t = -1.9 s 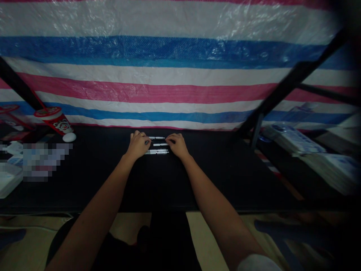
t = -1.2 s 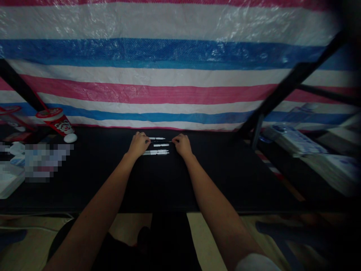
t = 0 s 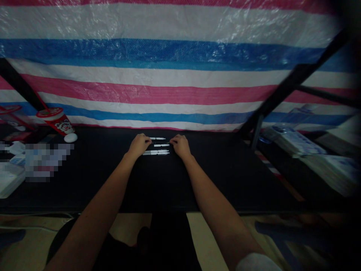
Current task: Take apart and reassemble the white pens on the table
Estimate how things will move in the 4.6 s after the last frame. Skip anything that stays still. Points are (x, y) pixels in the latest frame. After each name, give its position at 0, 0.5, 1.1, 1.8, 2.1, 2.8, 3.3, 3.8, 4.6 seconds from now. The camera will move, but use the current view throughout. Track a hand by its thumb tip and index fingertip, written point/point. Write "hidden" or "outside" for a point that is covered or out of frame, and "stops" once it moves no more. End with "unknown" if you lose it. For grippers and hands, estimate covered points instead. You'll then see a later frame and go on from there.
left hand: (151, 142)/(152, 142) (148, 143)/(151, 143) (150, 142)/(153, 143) (149, 141)/(151, 142) (141, 140)/(143, 142) (148, 142)/(152, 140) (153, 144)/(156, 141) (156, 144)/(158, 142) (156, 142)/(155, 140)
right hand: (172, 141)/(169, 142) (171, 141)/(168, 142) (170, 140)/(167, 141) (165, 142)/(164, 141) (167, 143)/(166, 143) (166, 141)/(163, 142) (163, 141)/(161, 141) stops

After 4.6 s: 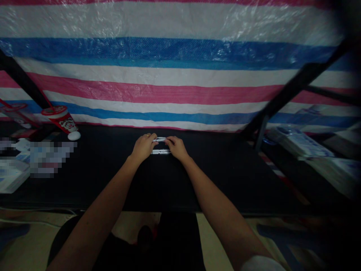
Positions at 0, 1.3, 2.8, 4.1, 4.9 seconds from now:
left hand: (158, 141)/(157, 140) (160, 141)/(159, 139) (149, 137)/(150, 134) (149, 137)/(153, 136) (143, 131)/(153, 136)
right hand: (165, 140)/(164, 142) (164, 140)/(164, 139) (171, 135)/(170, 134) (175, 133)/(170, 133) (175, 133)/(170, 133)

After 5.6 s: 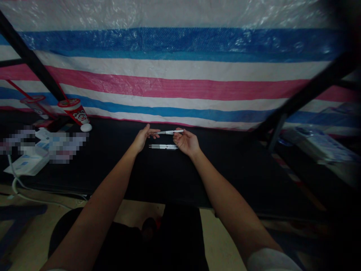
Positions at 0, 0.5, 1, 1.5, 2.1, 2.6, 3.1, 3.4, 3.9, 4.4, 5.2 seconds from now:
white pen (main barrel): (163, 146) (163, 146) (163, 146) (163, 146) (163, 146) (163, 146) (165, 142) (165, 141) (166, 138) (166, 137) (169, 134)
left hand: (149, 124)/(160, 131) (156, 136)/(157, 133) (153, 136)/(154, 135) (152, 135)/(153, 133) (151, 135)/(153, 133) (152, 134)/(154, 132) (157, 137)/(160, 138) (158, 141)/(160, 140) (159, 138)/(160, 140) (159, 136)/(159, 139) (164, 136)/(163, 137)
right hand: (183, 129)/(178, 129) (178, 135)/(175, 133) (177, 138)/(174, 138) (177, 138)/(174, 136) (178, 138)/(175, 136) (179, 138)/(176, 135) (177, 137)/(174, 137) (173, 140)/(171, 139) (174, 139)/(172, 138) (174, 137)/(174, 136) (178, 131)/(177, 127)

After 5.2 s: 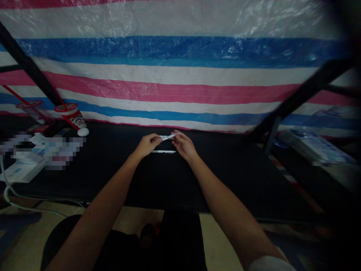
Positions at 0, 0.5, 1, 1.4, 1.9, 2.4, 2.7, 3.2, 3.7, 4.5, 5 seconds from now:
white pen (main barrel): (166, 138) (166, 137) (165, 138) (167, 137) (170, 139) (171, 139) (173, 139) (171, 140) (173, 139) (162, 147) (164, 149)
dark pen grip section: hidden hidden hidden hidden (150, 141) (151, 142) (151, 142) (151, 142) (151, 142) (151, 142) (157, 143)
left hand: (161, 140)/(161, 141) (162, 142)/(160, 140) (159, 139)/(158, 145) (158, 140)/(159, 139) (154, 142)/(157, 142) (156, 143)/(158, 143) (156, 143)/(158, 143) (156, 143)/(158, 143) (156, 143)/(157, 143) (155, 141)/(159, 141) (162, 144)/(165, 140)
right hand: (175, 134)/(175, 131) (174, 135)/(174, 132) (173, 136)/(173, 134) (176, 134)/(176, 132) (177, 134)/(177, 133) (177, 134)/(177, 133) (179, 133)/(179, 133) (175, 135)/(176, 134) (178, 134)/(178, 134) (169, 146)/(168, 146) (170, 141)/(168, 142)

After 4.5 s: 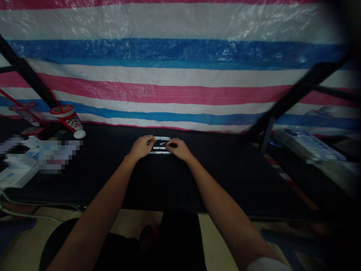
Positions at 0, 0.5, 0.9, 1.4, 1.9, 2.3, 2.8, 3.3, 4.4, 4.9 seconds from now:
left hand: (152, 142)/(157, 142) (159, 145)/(163, 141) (156, 142)/(158, 142) (151, 139)/(155, 139) (148, 141)/(155, 141) (148, 140)/(152, 139) (147, 139)/(151, 139) (155, 141)/(156, 141) (159, 143)/(160, 144) (156, 144)/(157, 145)
right hand: (167, 147)/(166, 147) (167, 142)/(165, 143) (176, 139)/(174, 140) (172, 144)/(171, 144) (177, 137)/(175, 138) (179, 136)/(176, 138) (178, 138)/(175, 139) (173, 144)/(166, 143) (170, 145)/(164, 144) (170, 145)/(165, 145)

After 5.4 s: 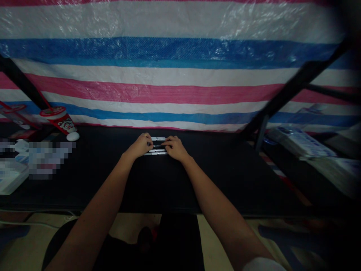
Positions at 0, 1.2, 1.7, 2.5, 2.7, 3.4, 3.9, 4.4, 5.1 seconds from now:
thin pen ink refill: (157, 145) (152, 138) (153, 143) hidden hidden hidden hidden hidden hidden
left hand: (153, 145)/(154, 147) (150, 138)/(150, 139) (150, 142)/(151, 143) (153, 147)/(153, 148) (153, 148)/(153, 148) (151, 144)/(153, 145) (151, 144)/(152, 145) (151, 145)/(152, 144) (148, 146)/(152, 146)
right hand: (166, 145)/(160, 145) (164, 147)/(163, 148) (168, 145)/(167, 147) (166, 146)/(165, 147) (165, 146)/(164, 148) (168, 144)/(166, 144) stops

